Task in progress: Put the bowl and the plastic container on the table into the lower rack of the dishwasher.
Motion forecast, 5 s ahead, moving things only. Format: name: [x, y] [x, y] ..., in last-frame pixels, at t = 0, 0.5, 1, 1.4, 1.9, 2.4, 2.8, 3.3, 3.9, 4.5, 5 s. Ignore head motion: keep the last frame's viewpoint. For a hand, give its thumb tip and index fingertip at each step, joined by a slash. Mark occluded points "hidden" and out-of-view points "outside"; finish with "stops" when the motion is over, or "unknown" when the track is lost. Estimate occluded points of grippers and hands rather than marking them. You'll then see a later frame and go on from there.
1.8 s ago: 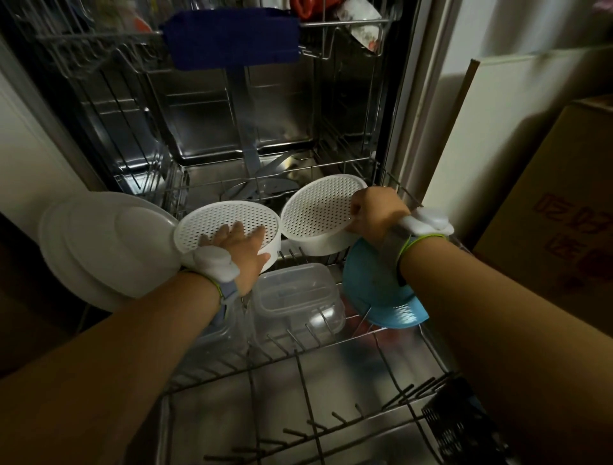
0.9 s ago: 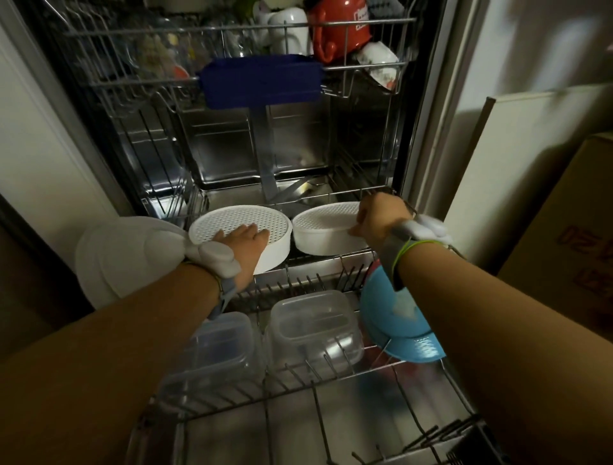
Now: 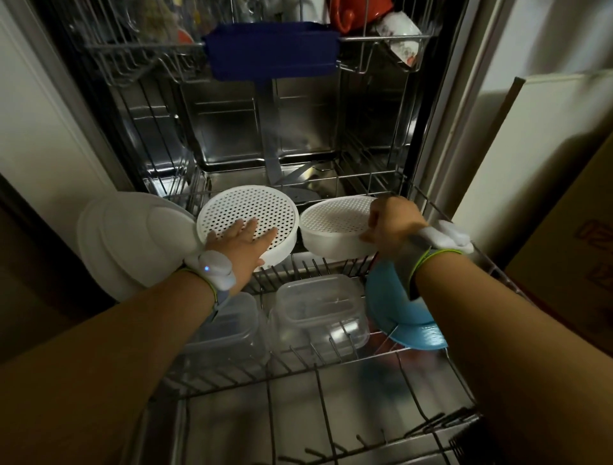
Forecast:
white perforated steamer basket: [248, 222] [249, 225] [248, 225] [251, 188] [251, 188] hidden hidden hidden hidden hidden hidden
white perforated steamer basket: [341, 226] [342, 214] [340, 219] [346, 198] [346, 198] hidden hidden hidden hidden hidden hidden
left hand: [260, 256]/[273, 224] [258, 260]/[266, 229] [277, 261]/[269, 222] [357, 294]/[332, 310] unknown
right hand: [365, 232]/[370, 223] [366, 232]/[367, 229] [338, 255]/[334, 234] [369, 266]/[362, 272] unknown

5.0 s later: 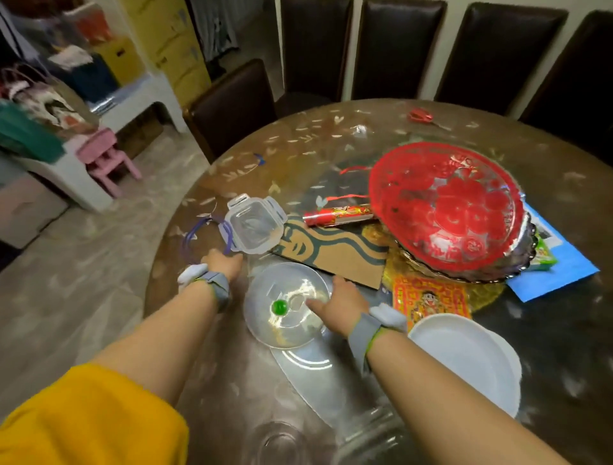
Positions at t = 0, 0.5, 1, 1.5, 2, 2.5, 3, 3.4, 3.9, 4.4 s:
round clear lid with green vent: [286, 305] [287, 322] [320, 306] [404, 379] [371, 389] [386, 398] [531, 460] outside outside outside
square clear clip lid: [254, 224] [253, 225] [272, 291] [384, 379] [365, 395] [378, 414] outside outside outside outside
purple silicone sealing rings: [206, 238] [206, 239] [238, 280] [314, 331] [286, 363] [289, 376] [396, 381] [424, 402] [427, 395] outside
white dish with handles: [466, 364] [466, 364] [466, 364] [466, 364] [466, 364] [461, 359] [526, 397] [562, 391] [579, 381] outside
left hand: [242, 255]/[226, 259] [248, 231]/[229, 237] [255, 285]/[263, 282] [402, 401]/[377, 360] [373, 413]/[359, 388] [361, 422]/[392, 418] outside outside outside outside
right hand: [307, 298]/[329, 284] [291, 309]/[319, 287] [342, 312]/[356, 308] [526, 461]/[532, 439] outside [460, 444]/[466, 436] outside outside outside outside

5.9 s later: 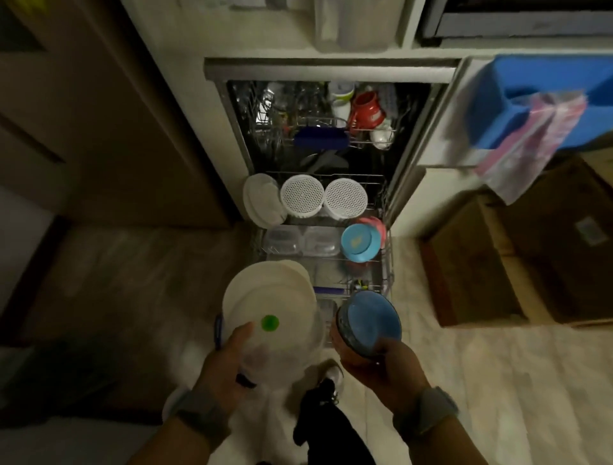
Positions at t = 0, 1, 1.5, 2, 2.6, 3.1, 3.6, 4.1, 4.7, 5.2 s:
round clear lid with green vent: [275, 331] [275, 216] [269, 209] [276, 211] [281, 212] [284, 212] [340, 204] [348, 208] [330, 217] [311, 225]
square clear clip lid: hidden [281, 215] [277, 205] [283, 207] [286, 211] [286, 207] [286, 203] [286, 204] [289, 203] [276, 198]
purple silicone sealing rings: [218, 332] [258, 208] [265, 209] [263, 202] [264, 206] [265, 204] [265, 201] [264, 200] [265, 201] [255, 198]
white dish with handles: [269, 292] [277, 196] [274, 189] [280, 192] [282, 194] [282, 192] [282, 193] [284, 193] [289, 190] [321, 186]
blue floral bowl: [370, 323] [324, 214] [313, 213] [315, 223] stops
pink bowl: [345, 345] [320, 227] [313, 225] [314, 233] stops
left hand: [250, 326]/[251, 316] [273, 205]/[277, 200] [270, 193]/[277, 189] [277, 195]/[285, 192] [286, 199]/[284, 197] [279, 194]/[284, 194] [280, 198]/[282, 196] [281, 198]/[283, 196] [281, 196]/[287, 194] [268, 192]/[273, 193]
right hand: [367, 354]/[365, 325] [325, 227]/[324, 218] [318, 223]/[318, 216] [326, 226]/[326, 226] [305, 202]/[317, 203] [314, 202]/[312, 204] [362, 205]/[358, 201] [363, 204]/[372, 206] [309, 190]/[309, 193] [337, 193]/[340, 186]

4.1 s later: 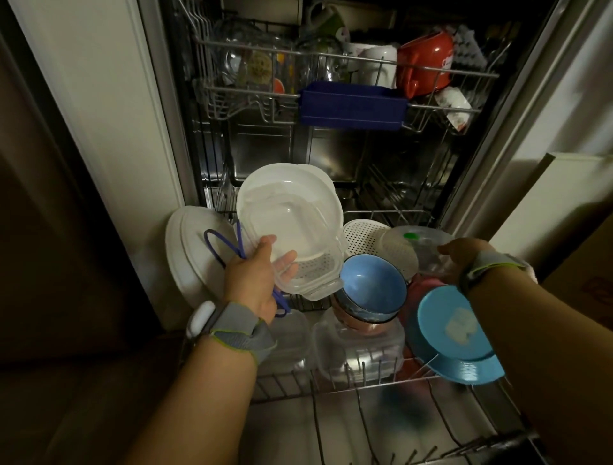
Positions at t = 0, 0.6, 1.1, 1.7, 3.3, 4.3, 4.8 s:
round clear lid with green vent: [419, 252] [428, 259] [438, 266] stops
square clear clip lid: [292, 244] [306, 233] [271, 217] [280, 231] [289, 267] [301, 289] [301, 289]
purple silicone sealing rings: [228, 246] [234, 241] [206, 232] [214, 237] [107, 205] [275, 261] [295, 181]
white dish with handles: [289, 210] [313, 188] [378, 187] [381, 241] hidden hidden [392, 244]
left hand: [272, 236]/[276, 235] [279, 222]/[291, 221] [243, 212]/[259, 214] [260, 223]/[271, 222] [140, 157]/[171, 164] [290, 220]/[287, 238] [254, 229]/[241, 220]
right hand: [439, 243]/[449, 249] [354, 195]/[349, 210] [413, 205]/[413, 193] [409, 259]/[403, 230] [332, 243]/[335, 246] [269, 256]/[258, 220] [296, 160]/[300, 163]

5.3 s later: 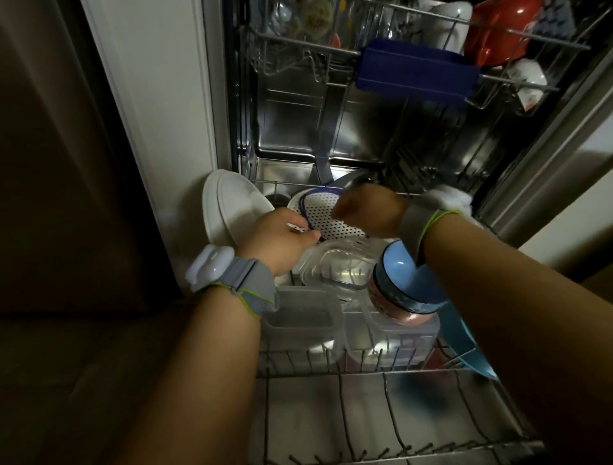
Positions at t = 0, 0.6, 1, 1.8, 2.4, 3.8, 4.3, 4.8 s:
purple silicone sealing rings: [324, 211] [335, 219] stops
blue floral bowl: [410, 277] [406, 272] [419, 268] [345, 376] [269, 355] [265, 381] [269, 386] [266, 379]
pink bowl: [398, 309] [402, 306] [411, 299] [357, 205] [310, 190] [323, 216] [329, 227] [331, 243]
left hand: [319, 228]/[308, 222] [413, 332]/[391, 249] [442, 329]/[385, 237] [361, 217]/[326, 195] [316, 194]/[273, 182] [332, 218]/[292, 205] [340, 230]/[299, 213] [337, 245]/[301, 228]
right hand: [340, 216]/[330, 212] [415, 295]/[415, 296] [437, 282]/[429, 272] [368, 364]/[347, 367] [264, 330]/[265, 341] [261, 374]/[283, 344] [276, 373]/[287, 356] [310, 353]/[312, 345]

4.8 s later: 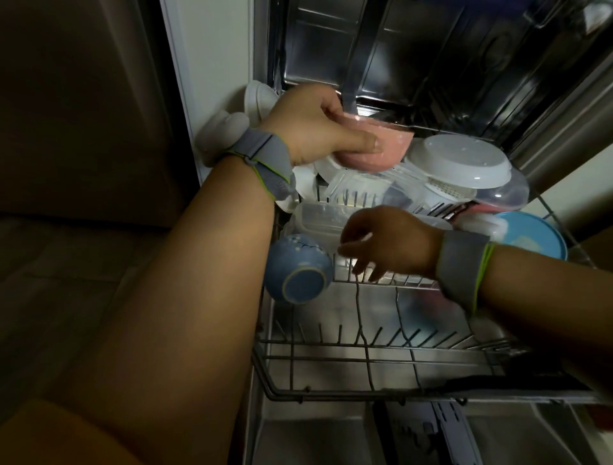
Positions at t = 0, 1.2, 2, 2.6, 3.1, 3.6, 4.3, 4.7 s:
pink bowl: [372, 143] [300, 341] [301, 349] [301, 349] [301, 349] [301, 349] hidden hidden
left hand: [377, 145]/[344, 128] [351, 218]/[332, 218] [352, 204]/[333, 208] [333, 195]/[331, 201] [366, 196]/[358, 204] [470, 260]/[481, 258] unknown
right hand: [339, 248]/[340, 245] [282, 323]/[300, 309] [294, 307]/[320, 314] [300, 287]/[297, 234] [351, 273]/[342, 235] outside unknown

